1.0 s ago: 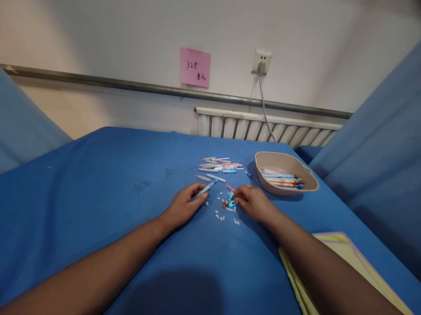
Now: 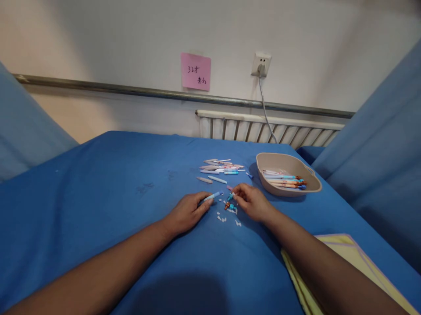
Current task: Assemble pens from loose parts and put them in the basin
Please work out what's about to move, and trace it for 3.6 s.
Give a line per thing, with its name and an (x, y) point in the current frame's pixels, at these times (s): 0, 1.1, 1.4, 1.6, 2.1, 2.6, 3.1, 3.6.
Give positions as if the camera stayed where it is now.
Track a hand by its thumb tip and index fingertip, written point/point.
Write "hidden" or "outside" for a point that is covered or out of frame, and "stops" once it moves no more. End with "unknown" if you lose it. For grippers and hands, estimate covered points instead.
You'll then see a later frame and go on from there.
light blue pen body: (211, 197) (216, 202) (217, 203) (216, 203) (212, 198) (213, 199) (216, 202) (216, 203)
left hand: (214, 200)/(217, 203) (217, 206)/(222, 205) (217, 206)/(225, 204) (218, 206)/(225, 205) (215, 202)/(220, 198) (215, 204)/(220, 203) (217, 206)/(220, 211) (217, 207)/(222, 209)
right hand: (234, 197)/(232, 195) (231, 200)/(230, 201) (228, 199)/(230, 202) (225, 203)/(224, 199) (235, 208)/(228, 208) (232, 193)/(230, 190) (229, 197)/(230, 192) (231, 196)/(231, 191)

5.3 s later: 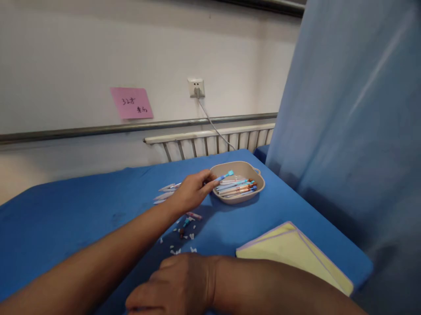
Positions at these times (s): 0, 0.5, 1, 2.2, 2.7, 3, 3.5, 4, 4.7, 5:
light blue pen body: (220, 179) (243, 179) (243, 182) (232, 193) stops
turquoise pen topper: (231, 173) (252, 177) (254, 178) (247, 190) stops
gray tapered pen grip: (149, 224) (149, 224) (149, 224) (149, 224) (148, 226) (146, 230) (145, 230) (141, 230) stops
thin white pen refill: hidden hidden hidden hidden hidden hidden hidden (171, 208) (174, 227) (171, 227)
left hand: (219, 183)/(217, 185) (242, 181)/(240, 181) (241, 180)/(239, 179) (148, 220)/(153, 215) (158, 224)/(163, 217) (159, 226)/(161, 223) (157, 226)/(159, 223) (150, 224)/(155, 220) (175, 237)/(179, 233) (171, 232)/(171, 235)

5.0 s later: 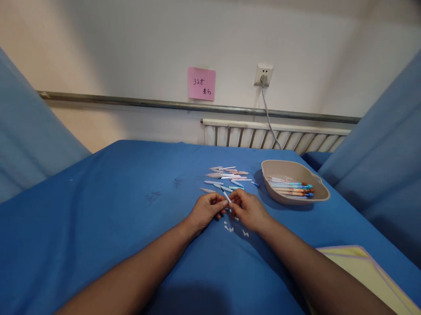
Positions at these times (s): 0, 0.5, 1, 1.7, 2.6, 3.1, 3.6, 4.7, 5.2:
gray tapered pen grip: (208, 191) (208, 191) hidden hidden hidden hidden (212, 192) (214, 194) (215, 196)
left hand: (230, 202)/(226, 204) (230, 203)/(228, 202) (222, 194)/(218, 195) (219, 193)/(216, 193) (223, 198)/(221, 199) (225, 200)/(222, 194) (211, 195)/(213, 190) (216, 195)/(219, 194) (217, 197)/(219, 196)
right hand: (232, 204)/(230, 201) (231, 203)/(229, 200) (235, 197)/(232, 196) (238, 197)/(234, 198) (234, 200)/(230, 200) (234, 204)/(221, 195) (237, 198)/(227, 192) (236, 202)/(226, 196) (237, 204)/(226, 198)

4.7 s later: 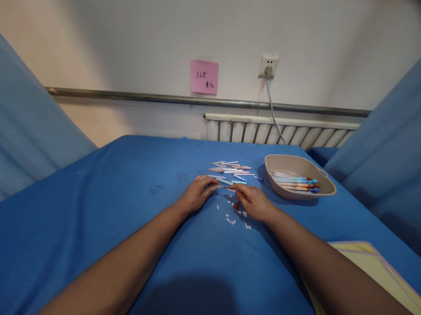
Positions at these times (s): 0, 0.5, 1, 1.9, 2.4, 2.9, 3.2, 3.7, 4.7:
gray tapered pen grip: (216, 186) (216, 188) (217, 189) (231, 201) (220, 191) (217, 184) (215, 183) (214, 181) (216, 187)
thin white pen refill: (232, 190) (231, 191) (231, 192) (241, 197) (230, 195) (227, 190) (228, 191) (230, 190) (232, 189)
left hand: (218, 188)/(220, 187) (218, 189)/(221, 189) (219, 190)/(221, 190) (236, 203)/(241, 205) (227, 196)/(223, 190) (222, 188)/(216, 180) (220, 185)/(214, 179) (216, 180)/(211, 176) (219, 185)/(217, 178)
right hand: (238, 194)/(227, 189) (239, 197)/(227, 191) (239, 197)/(228, 192) (240, 180)/(233, 181) (231, 195)/(234, 196) (231, 195)/(231, 195) (231, 195)/(226, 189) (232, 194)/(227, 190) (235, 191)/(228, 186)

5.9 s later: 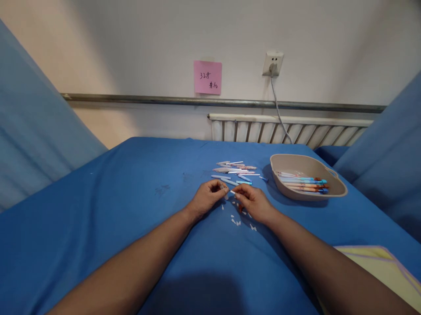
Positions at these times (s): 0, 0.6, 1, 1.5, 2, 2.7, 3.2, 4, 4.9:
gray tapered pen grip: (224, 187) (223, 189) (218, 185) (219, 184) (221, 183) (219, 184) (219, 185) (220, 181) (211, 186)
left hand: (230, 189)/(227, 191) (227, 187)/(226, 187) (220, 186)/(221, 185) (221, 181)/(218, 175) (219, 180)/(218, 177) (222, 183)/(220, 179) (224, 187)/(221, 178) (220, 182)/(216, 176) (212, 182)/(211, 176)
right hand: (235, 196)/(232, 193) (239, 191)/(231, 185) (241, 190)/(233, 184) (240, 190)/(234, 185) (237, 193)/(230, 188) (237, 195)/(230, 191) (237, 194)/(231, 191) (239, 191)/(234, 188) (239, 190)/(235, 187)

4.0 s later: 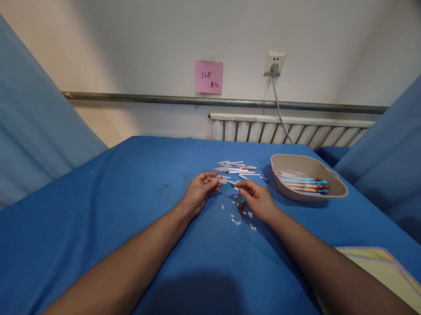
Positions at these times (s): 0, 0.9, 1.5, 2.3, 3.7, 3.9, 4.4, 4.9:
gray tapered pen grip: (220, 180) (211, 186) (221, 184) (222, 184) (223, 187) (211, 197) (214, 194) (217, 194)
thin white pen refill: (236, 188) (237, 187) (235, 187) (234, 189) (234, 188) (236, 187) (224, 210) (223, 209)
left hand: (221, 181)/(216, 176) (212, 182)/(211, 175) (227, 184)/(227, 184) (226, 183)/(225, 185) (230, 188)/(227, 186) (221, 183)/(223, 178) (217, 181)/(214, 172) (220, 182)/(219, 174)
right hand: (240, 191)/(235, 188) (240, 189)/(235, 186) (237, 191)/(232, 187) (236, 192)/(231, 189) (238, 192)/(228, 184) (240, 190)/(230, 183) (229, 210)/(216, 208) (228, 210)/(215, 207)

